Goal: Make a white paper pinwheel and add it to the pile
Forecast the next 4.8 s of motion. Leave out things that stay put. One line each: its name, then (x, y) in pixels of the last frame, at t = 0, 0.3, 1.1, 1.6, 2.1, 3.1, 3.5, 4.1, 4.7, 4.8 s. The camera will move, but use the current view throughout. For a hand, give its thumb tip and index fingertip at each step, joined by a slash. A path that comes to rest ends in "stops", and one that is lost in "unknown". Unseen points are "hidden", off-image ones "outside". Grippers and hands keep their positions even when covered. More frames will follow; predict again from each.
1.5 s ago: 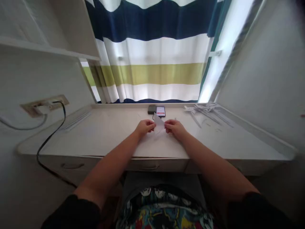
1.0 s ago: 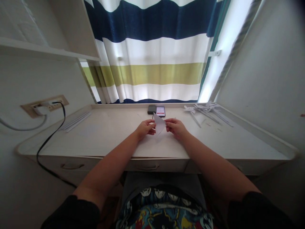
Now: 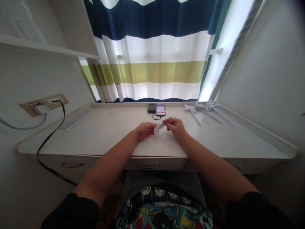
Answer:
right hand: (165, 123)/(163, 122) (164, 123)/(163, 120) (161, 128)/(163, 127) (162, 126)/(164, 126) (162, 126)/(164, 126) (160, 128)/(162, 128) (161, 127)/(163, 130) stops

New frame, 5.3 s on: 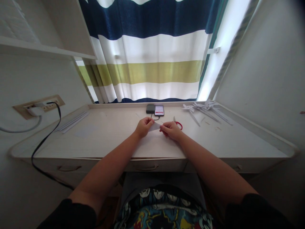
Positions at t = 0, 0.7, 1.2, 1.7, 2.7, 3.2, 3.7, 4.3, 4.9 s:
folded white paper: (155, 127) (158, 127) (151, 123) (157, 127) (160, 121) (159, 121) (160, 123) (160, 126) (159, 127)
left hand: (155, 121)/(153, 123) (160, 127)/(159, 128) (149, 118)/(149, 121) (157, 125)/(157, 126) (154, 128)/(154, 124) (154, 126)/(155, 123) (154, 125)/(154, 123) (157, 127)/(156, 126) (156, 125)/(156, 126)
right hand: (160, 127)/(162, 132) (159, 128)/(164, 134) (162, 126)/(163, 131) (161, 127)/(163, 133) (165, 123)/(164, 126) (164, 123)/(162, 124) (164, 124)/(162, 121) (160, 129)/(158, 124) (161, 127)/(158, 127)

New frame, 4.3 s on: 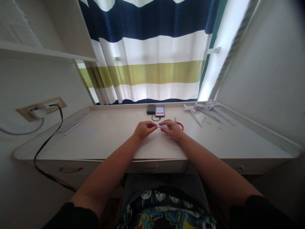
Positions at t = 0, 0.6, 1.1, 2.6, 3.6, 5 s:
right hand: (161, 129)/(159, 124) (162, 128)/(159, 128) (161, 128)/(160, 130) (162, 128)/(161, 131) (160, 133)/(160, 136) (159, 132)/(163, 137)

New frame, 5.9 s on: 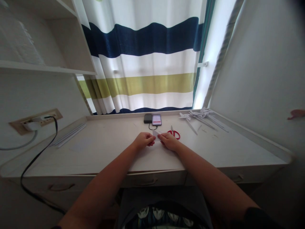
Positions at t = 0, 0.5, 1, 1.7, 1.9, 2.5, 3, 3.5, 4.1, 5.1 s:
folded white paper: (156, 134) (156, 135) (155, 133) (154, 135) (154, 136) (157, 141) (150, 136) (147, 133) (146, 132) (142, 129)
red-handled scissors: (173, 133) (173, 133) (173, 133) (173, 133) (173, 133) (173, 133) (171, 133) (173, 129) (163, 131) (161, 137)
left hand: (157, 138)/(154, 141) (156, 138)/(153, 142) (153, 137)/(151, 141) (152, 137)/(152, 141) (152, 137)/(152, 141) (155, 144)/(153, 143) (151, 136)/(151, 135) (152, 134)/(149, 131) (150, 131)/(149, 131) (146, 129)/(145, 128)
right hand: (158, 136)/(162, 143) (159, 134)/(164, 140) (161, 131)/(164, 139) (161, 133)/(163, 141) (159, 137)/(162, 141) (159, 134)/(162, 139) (170, 133)/(172, 133) (174, 131)/(177, 131) (160, 134)/(161, 133) (157, 141)/(163, 142)

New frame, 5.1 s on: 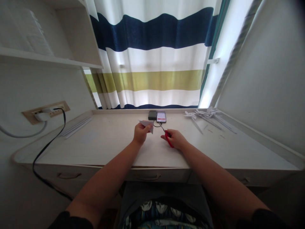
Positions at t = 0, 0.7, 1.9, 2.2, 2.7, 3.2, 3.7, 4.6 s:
folded white paper: (148, 125) (150, 127) (150, 128) (152, 129) (152, 129) (151, 129) (151, 129) (154, 130)
red-handled scissors: (167, 134) (164, 134) (164, 135) (164, 134) (164, 134) (167, 132) (175, 127) (183, 130)
right hand: (162, 137)/(168, 139) (160, 138)/(167, 140) (160, 138)/(166, 140) (159, 138)/(166, 141) (159, 138)/(166, 141) (162, 134)/(168, 138) (175, 130)/(179, 129) (173, 129)/(174, 128)

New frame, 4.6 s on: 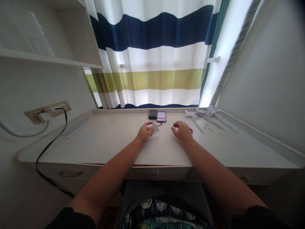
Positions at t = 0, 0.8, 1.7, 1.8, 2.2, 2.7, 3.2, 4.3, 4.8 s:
folded white paper: (154, 129) (158, 136) (159, 138) (158, 138) (159, 137) (156, 132) (159, 129) (159, 133) (159, 126)
left hand: (154, 129)/(153, 124) (157, 129)/(157, 130) (159, 130)/(157, 132) (158, 129)/(157, 131) (160, 130)/(158, 132) (154, 125)/(153, 126) (155, 127)/(154, 128) (159, 135)/(157, 130) (158, 130)/(156, 123)
right hand: (173, 128)/(174, 127) (164, 136)/(164, 138) (161, 135)/(164, 139) (162, 134)/(164, 139) (162, 134)/(165, 138) (161, 134)/(163, 139) (165, 133)/(166, 136) unknown

